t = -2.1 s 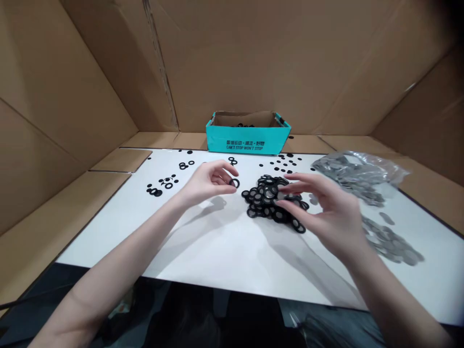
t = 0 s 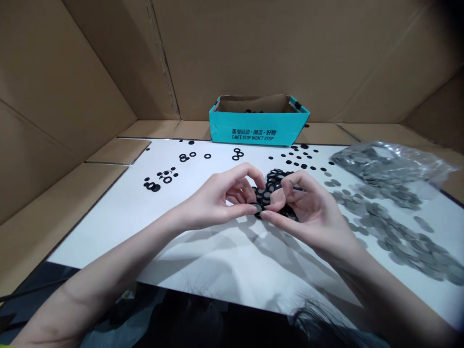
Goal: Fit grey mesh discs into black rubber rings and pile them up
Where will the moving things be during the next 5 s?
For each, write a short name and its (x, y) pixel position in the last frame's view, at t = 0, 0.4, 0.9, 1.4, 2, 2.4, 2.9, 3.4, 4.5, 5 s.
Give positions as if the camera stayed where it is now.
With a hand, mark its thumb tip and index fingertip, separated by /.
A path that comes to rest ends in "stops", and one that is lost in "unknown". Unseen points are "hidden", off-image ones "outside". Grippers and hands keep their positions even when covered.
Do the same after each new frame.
black rubber ring: (258, 208) (255, 209) (259, 209) (257, 205) (255, 206) (259, 207) (258, 204) (257, 203) (269, 204) (271, 202)
grey mesh disc: (258, 207) (255, 208) (259, 208) (257, 205) (255, 206) (259, 207) (258, 204) (257, 203) (269, 204) (271, 202)
left hand: (261, 212)/(259, 192) (252, 210)/(262, 193) (256, 209)/(262, 200) (253, 208)/(268, 193) (250, 209)/(265, 197) (257, 209)/(267, 199) (254, 207)/(269, 199) (253, 205)/(267, 195) (279, 218)/(291, 185) (276, 213)/(292, 188)
right hand: (262, 210)/(286, 199) (260, 209)/(278, 195) (263, 208)/(288, 199) (262, 204)/(278, 195) (262, 206)/(280, 198) (264, 206)/(289, 201) (263, 205)/(279, 200) (263, 205)/(281, 205) (271, 203)/(283, 194) (268, 201)/(282, 190)

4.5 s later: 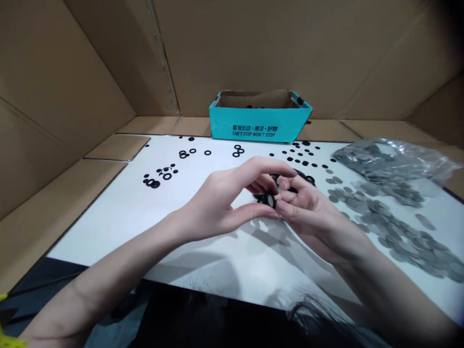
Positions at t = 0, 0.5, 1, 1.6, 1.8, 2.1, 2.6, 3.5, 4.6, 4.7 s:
black rubber ring: (270, 201) (272, 198) (265, 208) (305, 179) (301, 179) hidden hidden hidden hidden hidden
grey mesh disc: (270, 201) (272, 198) (265, 208) (305, 179) (301, 179) hidden hidden hidden hidden hidden
black rubber ring: (167, 176) (167, 176) (167, 176) (167, 176) (167, 176) (167, 176) (162, 179) (196, 166) (252, 188) (255, 187)
grey mesh disc: hidden hidden hidden hidden hidden hidden hidden (377, 198) (256, 187) (257, 187)
left hand: (281, 215)/(294, 181) (278, 210)/(294, 184) (257, 208)/(287, 196) (231, 163)/(240, 149) (215, 153)/(219, 139) (183, 157)/(184, 150) (170, 179)/(167, 172) (204, 167)/(198, 166) (255, 196)/(257, 177) (256, 194)/(259, 178)
right hand: (272, 199)/(284, 191) (269, 198)/(283, 186) (261, 209)/(278, 198) (301, 180)/(304, 179) (300, 180)/(299, 180) (335, 176)/(327, 176) (392, 229)/(411, 233) (373, 202)/(378, 199) (257, 186)/(259, 185) (258, 188)/(259, 186)

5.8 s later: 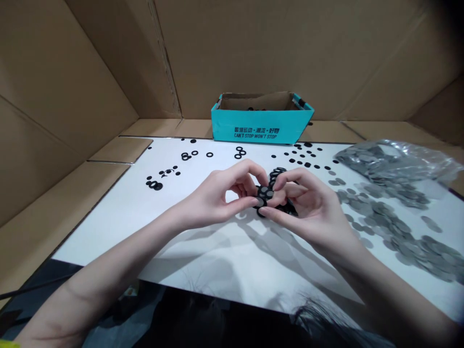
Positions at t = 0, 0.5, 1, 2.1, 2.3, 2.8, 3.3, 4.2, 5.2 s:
right hand: (259, 208)/(274, 191) (256, 207)/(271, 193) (258, 204)/(277, 192) (260, 203)/(279, 199) (259, 202)/(278, 195) (264, 202)/(286, 200) (266, 201)/(288, 197) (264, 202)/(281, 196) (263, 200)/(282, 181)

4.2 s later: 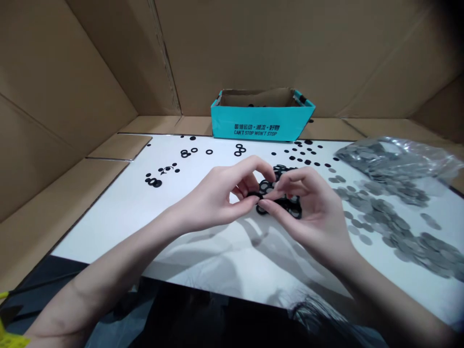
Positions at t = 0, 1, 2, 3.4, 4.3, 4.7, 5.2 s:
black rubber ring: (255, 195) (266, 194) (306, 184) (301, 179) hidden hidden hidden
grey mesh disc: (255, 195) (266, 194) (306, 184) (301, 179) hidden hidden hidden
black rubber ring: (157, 183) (157, 183) (157, 183) (154, 190) (212, 192) (239, 202) (244, 200)
left hand: (255, 199)/(272, 186) (264, 200)/(271, 182) (165, 178)/(165, 171) (152, 189)/(160, 192) (213, 187)/(213, 183) (237, 197)/(237, 194) (242, 200)/(242, 195)
right hand: (264, 199)/(281, 192) (262, 197)/(282, 178) (301, 182)/(306, 184) (311, 180)/(307, 180) (270, 193)/(267, 196) (369, 209)/(375, 201) (390, 207)/(394, 204)

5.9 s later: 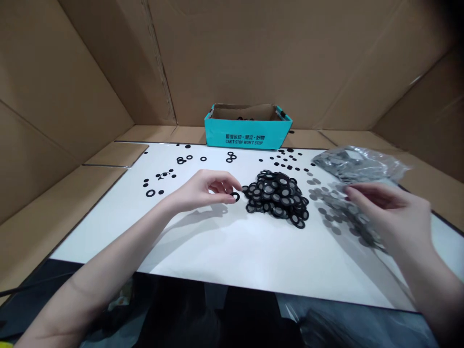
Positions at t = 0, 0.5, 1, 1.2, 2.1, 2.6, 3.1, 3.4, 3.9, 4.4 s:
grey mesh disc: (341, 190) (240, 191) (238, 191) (239, 191) (241, 198) (239, 200) (243, 197) (242, 198) (239, 195) (238, 202)
left hand: (237, 201)/(239, 194) (237, 200)/(236, 181) (240, 198)/(240, 180) (239, 191)/(242, 179) (239, 198)/(245, 187) (233, 200)/(244, 192) (243, 196)/(242, 186) (239, 201)/(241, 189) (243, 197)/(241, 185) (238, 206)/(240, 192)
right hand: (344, 193)/(346, 191) (244, 189)/(244, 194) (242, 189)/(238, 192) (242, 191)/(243, 186) (245, 200)/(254, 190) (245, 200)/(250, 186) (247, 198)/(250, 187) (248, 199)/(257, 187) (245, 199)/(252, 186) (245, 203)/(255, 195)

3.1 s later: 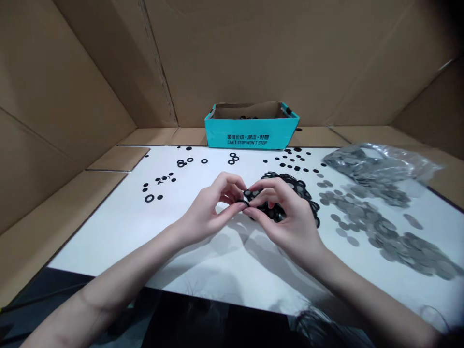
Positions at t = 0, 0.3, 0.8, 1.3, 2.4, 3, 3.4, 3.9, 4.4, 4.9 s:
left hand: (245, 204)/(243, 193) (241, 209)/(242, 196) (245, 205)/(242, 192) (239, 214)/(242, 200) (242, 211)/(243, 201) (243, 206)/(242, 193) (241, 215)/(245, 202) (249, 214)/(253, 188) (251, 220)/(263, 192) (250, 214)/(253, 190)
right hand: (249, 205)/(252, 194) (251, 207)/(260, 194) (247, 207)/(255, 193) (247, 211)/(258, 202) (248, 209)/(257, 200) (247, 208)/(259, 199) (249, 209)/(260, 206) (248, 205)/(259, 194) (248, 209)/(255, 196) (246, 205)/(263, 188)

